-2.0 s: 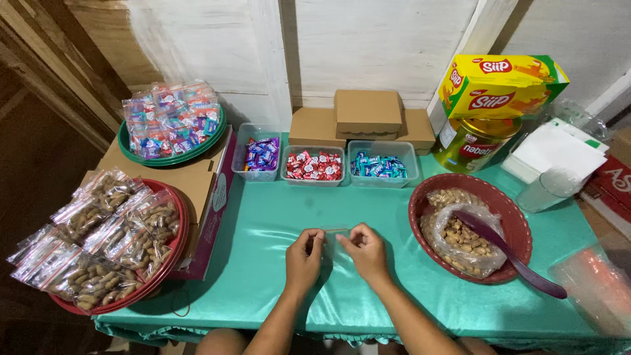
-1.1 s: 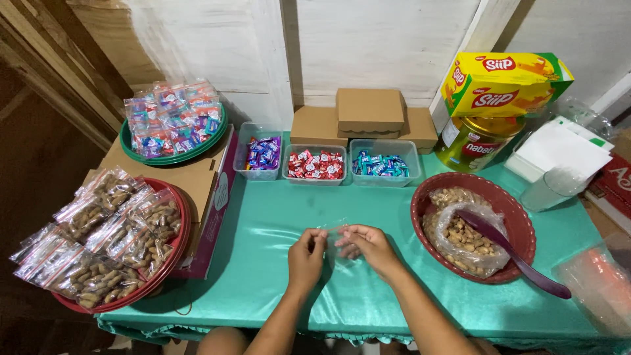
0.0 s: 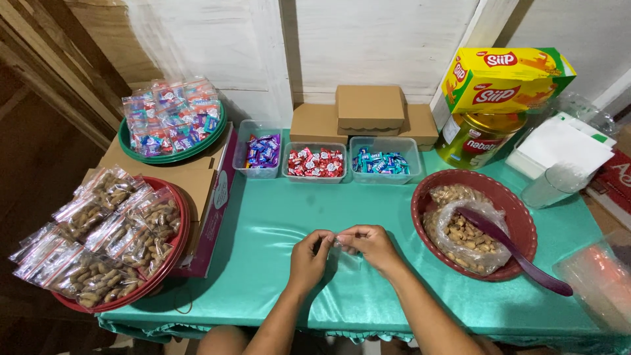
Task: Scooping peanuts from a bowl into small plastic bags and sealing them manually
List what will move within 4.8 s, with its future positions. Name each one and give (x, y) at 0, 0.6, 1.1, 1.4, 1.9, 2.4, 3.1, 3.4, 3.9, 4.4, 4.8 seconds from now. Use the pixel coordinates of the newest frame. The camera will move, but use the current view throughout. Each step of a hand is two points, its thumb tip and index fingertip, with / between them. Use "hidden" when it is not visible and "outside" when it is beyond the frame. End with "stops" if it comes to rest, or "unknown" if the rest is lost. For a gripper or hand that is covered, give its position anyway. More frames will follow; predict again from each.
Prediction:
small clear zip bag: (338, 247) (337, 245) (334, 243) (331, 241) (334, 241) (336, 242) (336, 241) (336, 233) (332, 238) (334, 234) (336, 246)
left hand: (331, 237)/(337, 238) (331, 237)/(331, 228) (330, 237)/(335, 242) (331, 239)/(335, 235) (334, 242)/(334, 243) (331, 240)/(330, 247) (339, 243)/(336, 247) (334, 240)/(321, 224) (318, 233)/(308, 218) (324, 238)/(316, 219) (353, 259)/(337, 225)
right hand: (340, 239)/(339, 234) (336, 243)/(342, 238) (332, 249)/(335, 242) (335, 245)/(337, 237) (338, 238)/(335, 237) (343, 233)/(340, 234) (347, 235)/(335, 232) (341, 235)/(341, 229) (345, 234)/(345, 233) (346, 233)/(345, 231) (340, 240)/(341, 243)

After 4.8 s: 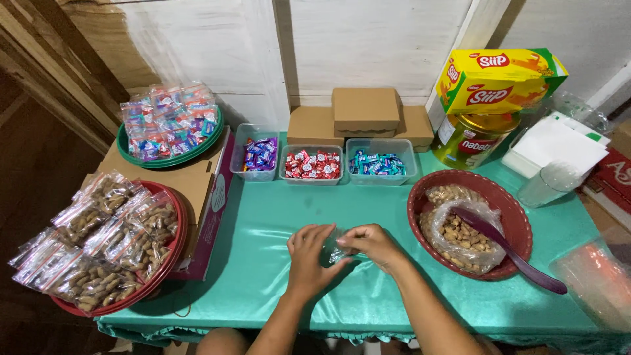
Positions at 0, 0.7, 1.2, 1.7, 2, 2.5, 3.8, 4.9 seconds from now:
purple plastic spoon: (503, 244) (503, 244) (503, 244) (499, 230) (502, 226) (507, 231) (352, 223) (484, 214)
left hand: (352, 260)/(335, 226) (332, 245)/(325, 227) (333, 245)/(326, 228) (334, 244)/(326, 226) (336, 243)/(327, 226) (337, 244)/(329, 227) (336, 247)/(319, 226) (333, 246)/(321, 225)
right hand: (339, 242)/(340, 244) (346, 232)/(338, 220) (357, 239)/(353, 231) (516, 256)/(527, 227) (519, 253)/(514, 226) (533, 247)/(525, 236) (372, 237)/(368, 228) (506, 237)/(511, 224)

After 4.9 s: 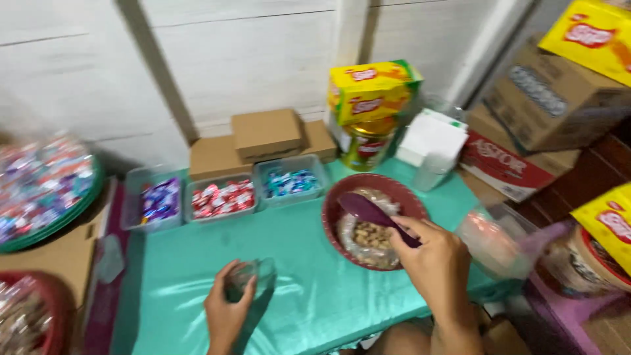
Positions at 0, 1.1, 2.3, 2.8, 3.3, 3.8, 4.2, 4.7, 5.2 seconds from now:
purple plastic spoon: (375, 215) (396, 222) (391, 224) (394, 222) (394, 216) (316, 230) (261, 263) (259, 263) (392, 219)
right hand: (394, 232)/(395, 219) (415, 236)/(410, 230) (409, 236)/(404, 233) (415, 237)/(409, 230) (412, 232)/(407, 226) (341, 244)/(339, 238) (284, 270)/(281, 257) (284, 270)/(280, 258) (410, 238)/(412, 223)

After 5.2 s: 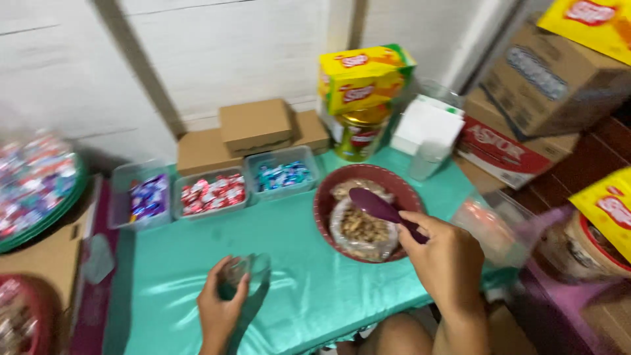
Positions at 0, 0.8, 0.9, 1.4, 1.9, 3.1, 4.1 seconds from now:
small clear zip bag: (242, 270) (246, 271) (246, 270) (246, 271) (246, 272) (226, 280) (239, 271)
purple plastic spoon: (383, 210) (381, 213) (381, 214) (382, 215) (381, 216) (237, 259) (396, 216)
left hand: (247, 277)/(230, 258) (251, 277)/(235, 257) (251, 278)/(235, 258) (251, 278)/(235, 258) (252, 279)/(235, 259) (240, 278)/(217, 260) (242, 275)/(225, 258)
right hand: (402, 229)/(403, 214) (394, 225)/(395, 219) (399, 228)/(397, 220) (400, 228)/(400, 223) (401, 228)/(397, 226) (260, 268)/(256, 256) (414, 233)/(415, 224)

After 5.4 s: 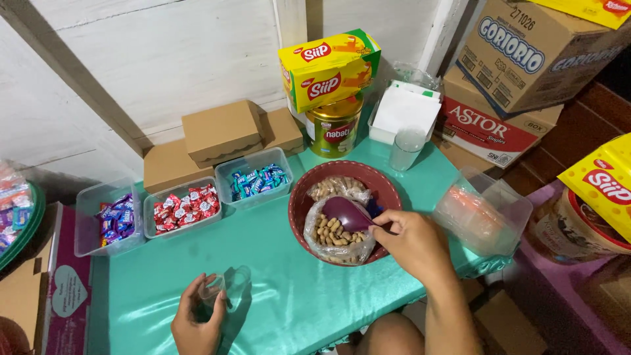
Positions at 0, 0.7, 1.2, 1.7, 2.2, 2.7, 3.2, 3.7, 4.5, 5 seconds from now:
small clear zip bag: (217, 287) (217, 287) (217, 287) (217, 287) (218, 290) (186, 304) (188, 303) (203, 292) (209, 293) (208, 295)
purple plastic spoon: (354, 216) (357, 213) (352, 216) (353, 216) (288, 231) (201, 277) (190, 286) (313, 212) (357, 212) (359, 213)
left hand: (222, 293)/(203, 276) (223, 292)/(204, 275) (222, 292)/(204, 275) (221, 294)/(203, 276) (225, 293)/(204, 276) (201, 299)/(178, 283) (203, 299)/(182, 282) (210, 294)/(191, 278) (212, 294)/(196, 278) (215, 295)/(196, 278)
right hand: (372, 228)/(373, 229) (377, 226)/(380, 221) (372, 228)/(373, 232) (374, 228)/(374, 233) (311, 244)/(312, 240) (228, 286)/(225, 276) (214, 294)/(211, 282) (338, 229)/(337, 215) (372, 224)/(371, 219) (378, 223)/(379, 221)

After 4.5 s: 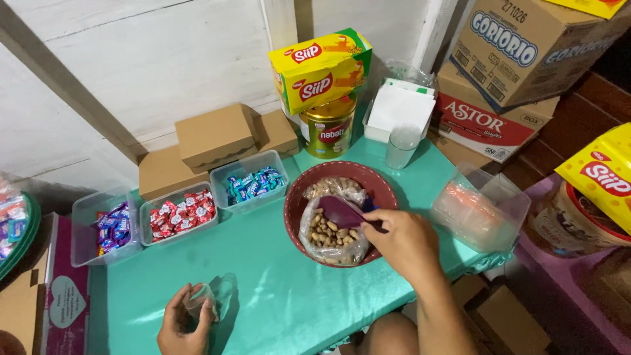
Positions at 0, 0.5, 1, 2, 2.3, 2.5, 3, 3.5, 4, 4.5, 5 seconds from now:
small clear zip bag: (203, 301) (202, 303) (202, 303) (196, 307) (185, 312) (185, 311) (201, 301) stops
purple plastic spoon: (348, 214) (349, 215) (348, 214) (225, 262) (200, 291) (198, 293) (308, 213) (352, 213) (354, 216) (352, 214) (307, 220)
left hand: (206, 301)/(189, 285) (209, 302)/(189, 286) (207, 302)/(189, 287) (207, 308)/(182, 291) (198, 310)/(177, 292) (198, 309)/(178, 292) (209, 302)/(189, 286) stops
right hand: (363, 226)/(362, 220) (369, 224)/(370, 222) (366, 224)/(366, 222) (250, 273)/(252, 259) (227, 295)/(219, 284) (225, 297)/(218, 285) (333, 228)/(330, 216) (368, 229)/(366, 215) (373, 229)/(372, 222) (372, 227)/(371, 224) (331, 236)/(333, 229)

